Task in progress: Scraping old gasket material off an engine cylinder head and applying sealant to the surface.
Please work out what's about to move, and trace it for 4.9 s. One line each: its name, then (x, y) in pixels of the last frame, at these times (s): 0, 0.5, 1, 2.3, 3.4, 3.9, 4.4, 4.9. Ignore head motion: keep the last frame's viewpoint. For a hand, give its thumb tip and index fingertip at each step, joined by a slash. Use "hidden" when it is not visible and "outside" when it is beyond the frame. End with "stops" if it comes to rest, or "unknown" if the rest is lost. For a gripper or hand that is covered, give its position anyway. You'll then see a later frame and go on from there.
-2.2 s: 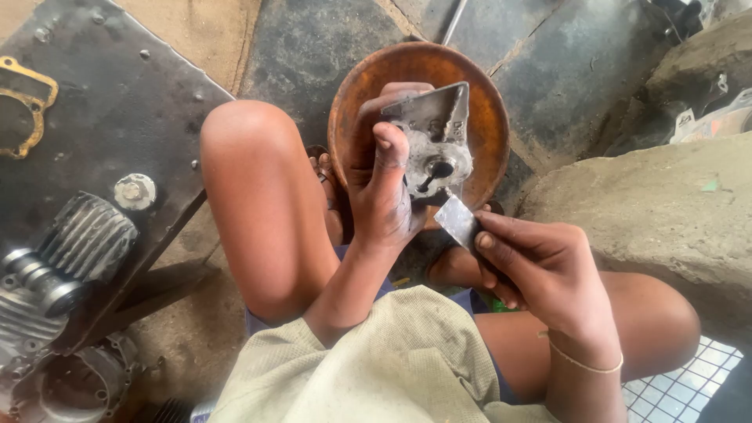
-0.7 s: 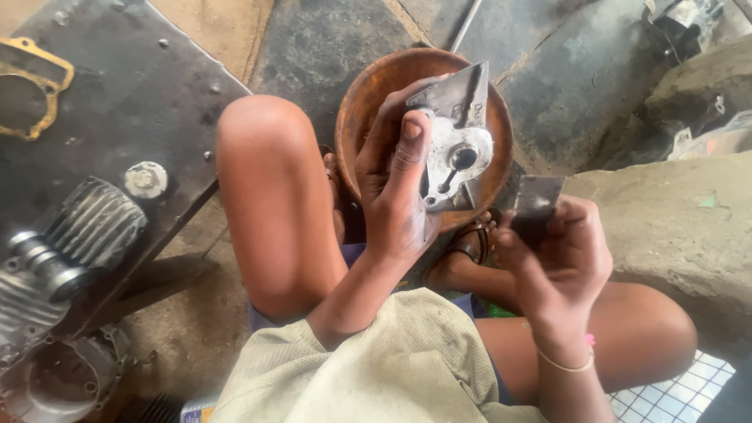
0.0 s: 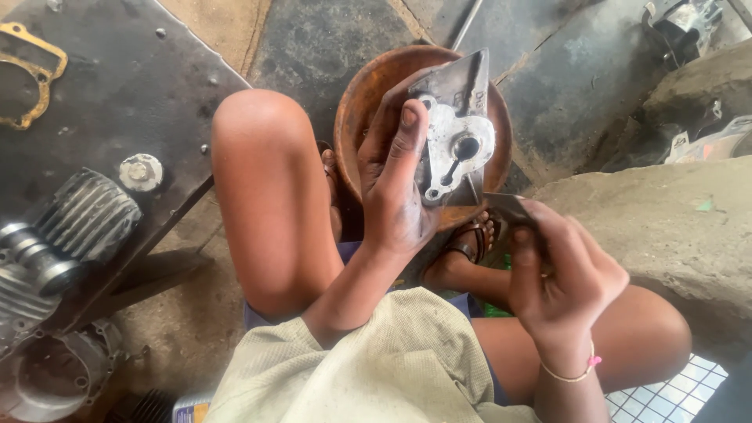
silver metal cylinder head side cover: (454, 134) (463, 131) (467, 129) (467, 126) (447, 123) (451, 127) (489, 143) (511, 146)
flat steel scraper blade: (512, 211) (515, 205) (513, 199) (500, 192) (482, 192) (478, 194) (608, 189) (549, 234)
left hand: (409, 109)/(438, 85) (408, 114)/(433, 96) (420, 124)/(438, 90) (432, 124)/(451, 102) (403, 123)/(421, 90) (422, 149)/(423, 106) (464, 157)/(458, 117) (505, 197)/(495, 152)
right hand: (526, 219)/(527, 201) (530, 221)/(537, 186) (531, 217)/(538, 179) (522, 214)/(526, 171) (488, 221)/(490, 181) (483, 219)/(477, 178) (534, 194)/(535, 179) (494, 222)/(520, 182)

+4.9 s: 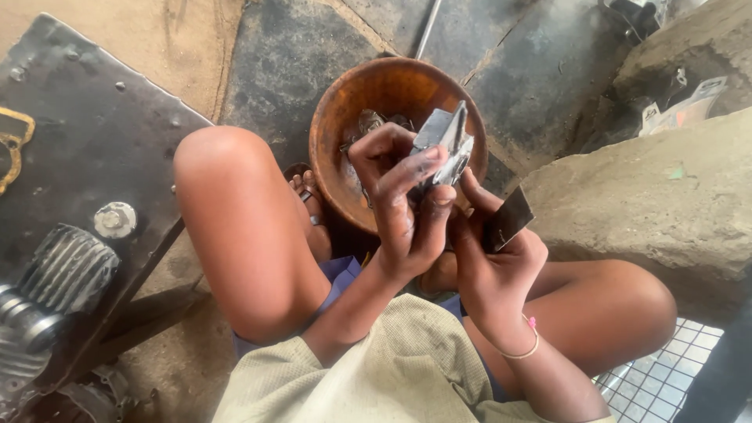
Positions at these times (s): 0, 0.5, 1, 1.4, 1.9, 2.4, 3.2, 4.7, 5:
silver metal cylinder head side cover: (444, 143) (456, 150) (445, 153) (431, 143) (427, 147) (410, 146) (407, 135) stops
flat steel scraper blade: (508, 220) (543, 191) (551, 174) (571, 174) (486, 204) (496, 203) (476, 212) (456, 208) (499, 210)
left hand: (449, 191)/(430, 151) (463, 195)/(452, 170) (422, 165)/(418, 131) (382, 141)/(399, 105) (390, 159)/(407, 123) (365, 149)/(374, 119) (362, 130)/(403, 114) (370, 139)/(378, 110) (368, 137)/(374, 103)
right hand: (457, 216)/(473, 175) (473, 199)/(469, 187) (494, 198)/(487, 202) (510, 194)/(512, 187) (501, 219)/(499, 194) (503, 220)/(509, 199) (486, 233)/(499, 196) (477, 227)/(479, 195) (503, 224)/(518, 190)

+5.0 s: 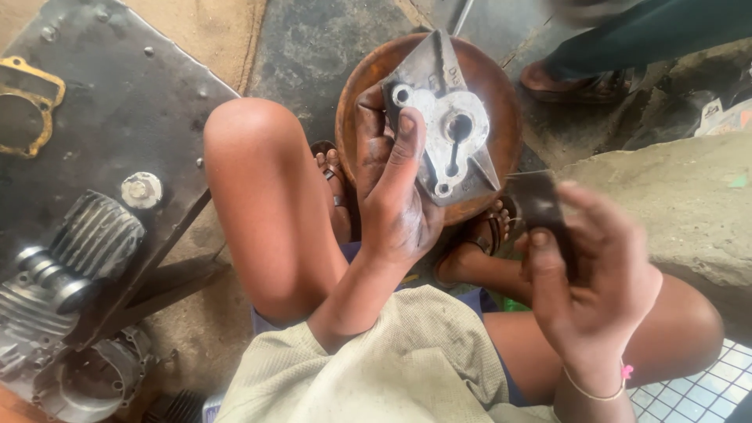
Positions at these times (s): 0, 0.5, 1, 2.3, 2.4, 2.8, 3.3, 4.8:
silver metal cylinder head side cover: (444, 120) (461, 127) (467, 130) (462, 118) (458, 115) (464, 116) (445, 124) (448, 131)
flat steel scraper blade: (541, 209) (543, 208) (522, 212) (470, 214) (465, 210) (458, 217) (468, 214) (485, 223)
left hand: (402, 121)/(410, 84) (422, 126)/(426, 98) (435, 135)/(429, 95) (461, 148)/(437, 122) (454, 145)/(428, 121) (465, 151)/(437, 128) (456, 165)/(408, 131) (412, 147)/(393, 106)
right hand: (543, 225)/(565, 189) (498, 238)/(504, 203) (503, 230)/(505, 194) (480, 249)/(473, 201) (475, 251)/(471, 202) (469, 245)/(448, 207) (493, 235)/(452, 214) (497, 238)/(504, 211)

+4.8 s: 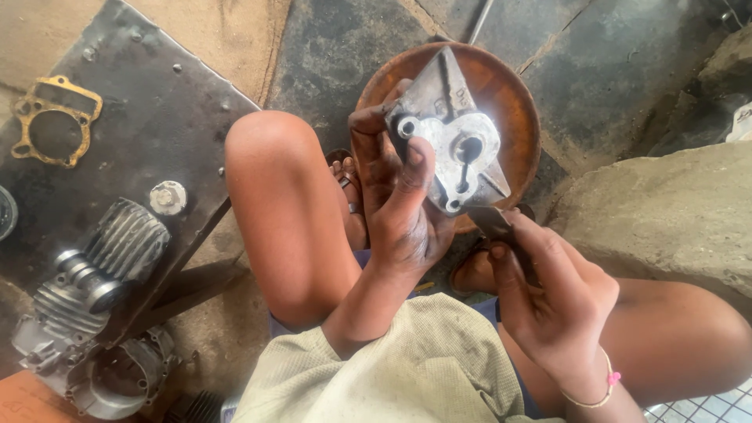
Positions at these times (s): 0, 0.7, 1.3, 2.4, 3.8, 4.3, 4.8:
silver metal cylinder head side cover: (455, 136) (488, 148) (460, 134) (470, 164) (450, 166) stops
flat steel scraper blade: (493, 226) (478, 227) (455, 216) (535, 206) (507, 222) (503, 203) (513, 205)
left hand: (419, 151)/(402, 112) (476, 190)/(453, 147) (446, 155)/(431, 130) (437, 158)/(444, 118) (413, 163)/(416, 123) (423, 166)/(402, 127) (407, 149)/(460, 130)
right hand: (506, 241)/(513, 214) (488, 263)/(493, 209) (470, 252)/(460, 203) (536, 228)/(541, 198) (521, 241)/(536, 204) (499, 233)/(509, 189) (515, 231)/(528, 187)

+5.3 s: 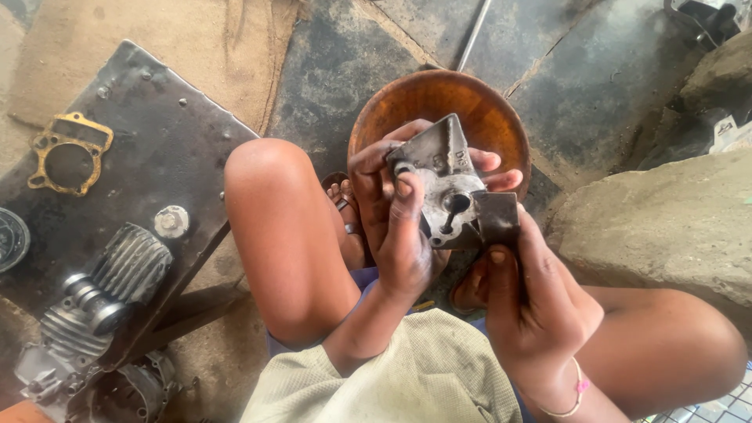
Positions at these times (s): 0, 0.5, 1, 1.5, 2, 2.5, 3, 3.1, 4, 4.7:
silver metal cylinder head side cover: (442, 186) (434, 180) (441, 185) (461, 193) (475, 189) (459, 210) (465, 206) (464, 202) (465, 200) (479, 204)
flat steel scraper blade: (498, 223) (510, 218) (492, 218) (499, 215) (516, 228) (543, 241) (507, 242) (493, 242) (495, 226) (540, 203)
left hand: (408, 184)/(432, 134) (405, 184)/(443, 143) (428, 198)/(414, 159) (478, 232)/(432, 200) (478, 231)/(451, 183) (421, 236)/(439, 189) (433, 236)/(441, 195) (438, 240)/(440, 191) (448, 216)/(446, 188) (458, 198)/(452, 180)
right hand: (509, 239)/(522, 202) (515, 246)/(535, 200) (494, 248)/(516, 201) (495, 255)/(499, 210) (522, 270)/(518, 220) (551, 270)/(568, 223) (519, 278)/(526, 229) (506, 277)/(512, 228) (503, 254)/(522, 233) (543, 229)/(558, 209)

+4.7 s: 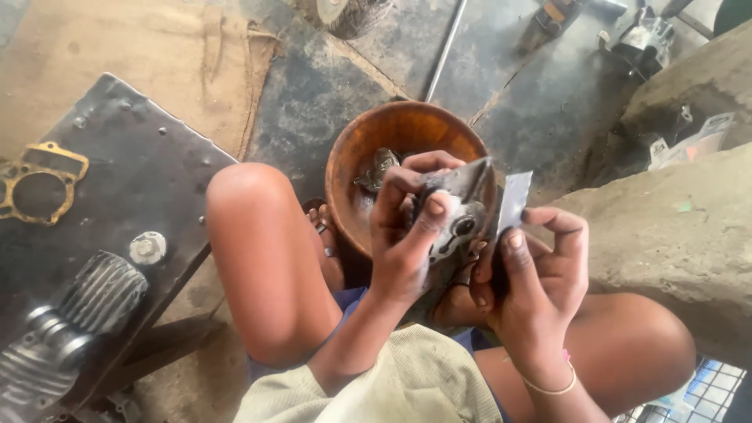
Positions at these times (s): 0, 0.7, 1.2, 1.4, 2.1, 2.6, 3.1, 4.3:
silver metal cylinder head side cover: (458, 211) (446, 206) (465, 215) (465, 210) (448, 197) (468, 211) (453, 197) (460, 204)
flat steel scraper blade: (511, 211) (474, 226) (501, 217) (493, 218) (473, 226) (509, 215) (478, 220) (493, 212)
left hand: (439, 206)/(432, 191) (432, 201)/(429, 193) (452, 218)/(446, 210) (447, 211)/(444, 204) (447, 216)/(432, 199) (484, 240)/(464, 214) (468, 223)/(445, 202) (476, 228)/(455, 204)
right hand: (515, 235)/(527, 217) (483, 251)/(497, 231) (509, 240)/(516, 225) (503, 243)/(510, 225) (484, 251)/(496, 232) (512, 245)/(532, 223) (482, 252)/(500, 231) (489, 245)/(515, 220)

